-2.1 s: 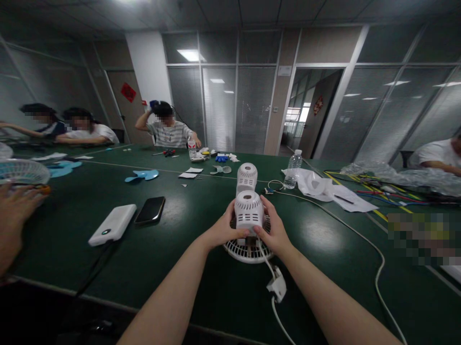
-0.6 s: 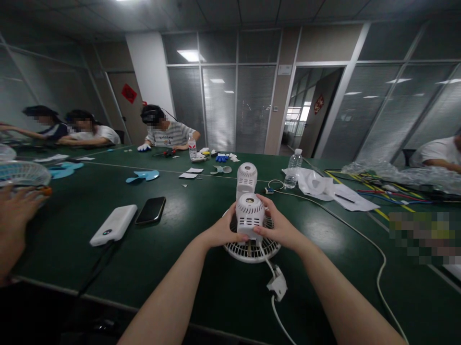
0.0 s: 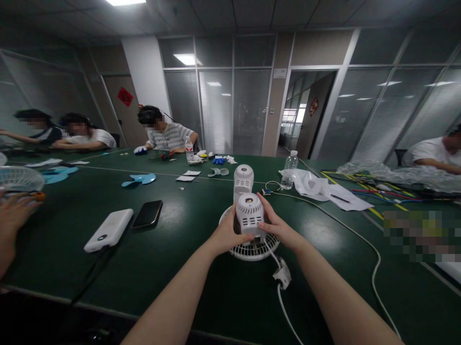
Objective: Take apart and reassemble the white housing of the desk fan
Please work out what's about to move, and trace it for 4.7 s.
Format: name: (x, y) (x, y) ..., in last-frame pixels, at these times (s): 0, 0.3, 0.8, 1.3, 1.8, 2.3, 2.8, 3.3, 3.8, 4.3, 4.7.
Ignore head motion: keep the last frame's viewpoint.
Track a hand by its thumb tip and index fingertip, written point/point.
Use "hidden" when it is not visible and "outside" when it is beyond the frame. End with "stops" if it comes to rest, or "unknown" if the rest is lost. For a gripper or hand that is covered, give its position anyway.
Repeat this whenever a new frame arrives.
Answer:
right hand: (258, 223)/(258, 194) (259, 222)/(259, 194) (258, 231)/(258, 195) (257, 230)/(257, 195) (262, 242)/(261, 196) (254, 243)/(262, 194) (258, 235)/(259, 196) (262, 240)/(260, 197) (263, 238)/(261, 197) (258, 237)/(260, 197) (259, 234)/(260, 196)

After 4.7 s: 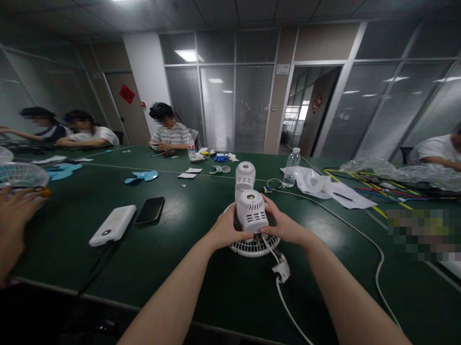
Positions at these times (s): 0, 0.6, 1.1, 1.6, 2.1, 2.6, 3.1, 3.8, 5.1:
white desk fan grille with motor and cord: (252, 239) (251, 238) (247, 240) (245, 238) stops
left hand: (250, 235)/(241, 201) (251, 236)/(242, 201) (245, 231)/(239, 197) (245, 225)/(239, 202) (245, 231)/(239, 204) (247, 227)/(238, 204) (248, 225)/(238, 202) (244, 228)/(240, 202) (243, 229)/(239, 205)
right hand: (260, 231)/(261, 193) (255, 229)/(262, 192) (259, 228)/(259, 202) (261, 216)/(259, 193) (260, 234)/(258, 198) (259, 229)/(257, 198) (259, 228)/(257, 197) (254, 231)/(256, 202) (255, 233)/(256, 201)

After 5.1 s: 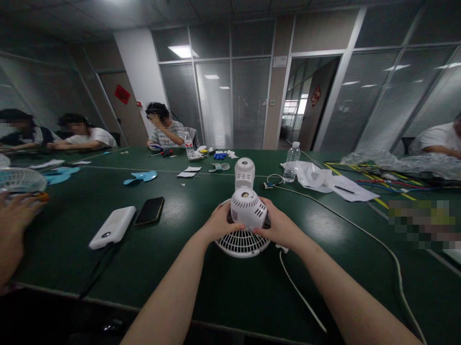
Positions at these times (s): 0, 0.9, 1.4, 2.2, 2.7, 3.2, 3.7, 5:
white vented motor housing: (249, 208) (249, 208) (249, 206) (241, 208) (238, 210) (242, 210) (248, 204) (247, 207)
left hand: (243, 226)/(239, 203) (241, 223)/(238, 202) (237, 217)/(236, 198) (224, 211)/(227, 203) (224, 212)/(228, 205) (232, 214)/(238, 206) (230, 201)/(233, 191) (244, 231)/(238, 197)
right hand: (256, 230)/(256, 197) (257, 232)/(257, 197) (262, 213)/(260, 202) (261, 215)/(258, 205) (254, 220)/(255, 203) (244, 234)/(257, 195) (251, 225)/(258, 194) (254, 230)/(258, 194)

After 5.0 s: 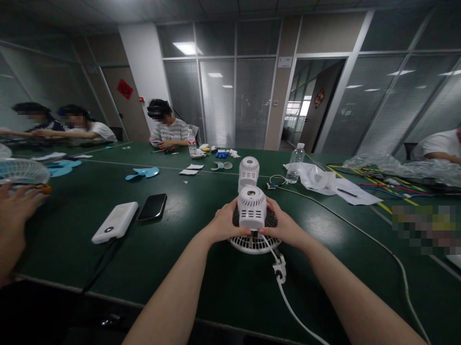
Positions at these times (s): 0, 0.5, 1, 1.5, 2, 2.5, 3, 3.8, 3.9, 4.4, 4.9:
white desk fan grille with motor and cord: (254, 236) (254, 235) (254, 235) (254, 235) (254, 235) (254, 236) (253, 229) (249, 229) (253, 231) (346, 251) (369, 257)
white vented motor housing: (252, 207) (252, 207) (252, 207) (254, 207) (254, 208) (257, 209) (258, 213) (259, 211) (264, 214) (374, 240) (401, 246)
left hand: (249, 231)/(244, 197) (250, 232)/(244, 198) (251, 233)/(246, 198) (251, 233)/(243, 198) (250, 233)/(242, 199) (252, 233)/(244, 200) (225, 198)/(228, 196) (227, 206)/(227, 202) (225, 206)/(225, 201) (230, 211)/(230, 205) (231, 212)/(231, 205)
right hand: (259, 230)/(264, 194) (260, 230)/(263, 195) (259, 230)/(264, 195) (263, 228)/(263, 198) (265, 228)/(263, 198) (270, 228)/(263, 202) (274, 217)/(271, 188) (258, 234)/(277, 202) (264, 237)/(282, 205) (362, 258)/(406, 237) (405, 256)/(438, 237)

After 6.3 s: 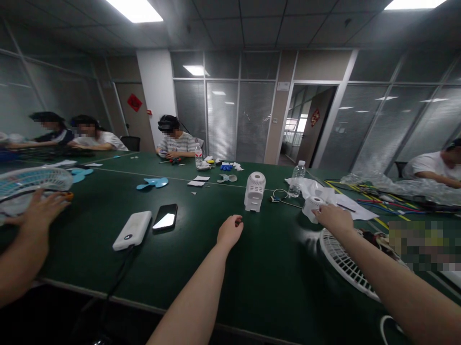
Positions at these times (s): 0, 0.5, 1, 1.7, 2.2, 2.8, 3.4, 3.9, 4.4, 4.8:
white desk fan grille with motor and cord: (362, 263) (367, 263) (319, 254) (256, 237) (257, 237) (257, 237) stops
white vented motor housing: (256, 186) (256, 186) (256, 186) (256, 186) (256, 185) (274, 185) (278, 211) (273, 208) (266, 202) (262, 206)
left hand: (242, 223)/(242, 217) (244, 224)/(244, 219) (244, 224)/(245, 219) (238, 215)/(236, 210) (238, 214)/(237, 211) (239, 214)/(237, 211) (241, 210)/(242, 205) (258, 216)/(260, 204) (253, 211)/(253, 201) (247, 207)/(250, 207)
right hand: (315, 210)/(321, 213) (404, 252)/(396, 236) (331, 260)/(335, 245) (276, 212)/(274, 203) (255, 193)/(257, 176) (275, 188)/(285, 179) (291, 212)/(293, 212) (286, 214)/(286, 206) (288, 217)/(281, 203) (281, 222)/(278, 205)

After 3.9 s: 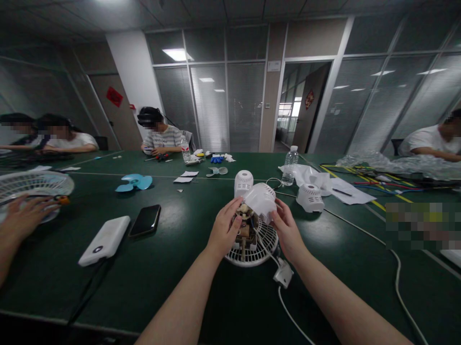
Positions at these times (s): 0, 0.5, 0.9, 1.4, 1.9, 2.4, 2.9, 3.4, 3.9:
white vented motor housing: (261, 201) (252, 196) (247, 200) (245, 204) (247, 209) (246, 214) stops
left hand: (240, 215)/(243, 199) (233, 209)/(236, 196) (227, 205)/(234, 204) (231, 207)/(230, 199) (239, 213)/(230, 194) (245, 220)/(231, 195) stops
right hand: (272, 210)/(274, 198) (274, 213)/(266, 197) (265, 220)/(263, 199) (258, 227)/(259, 202) (262, 227)/(263, 204) (262, 229)/(265, 205) (273, 266)/(278, 261) (242, 276)/(246, 286) (243, 280)/(240, 276)

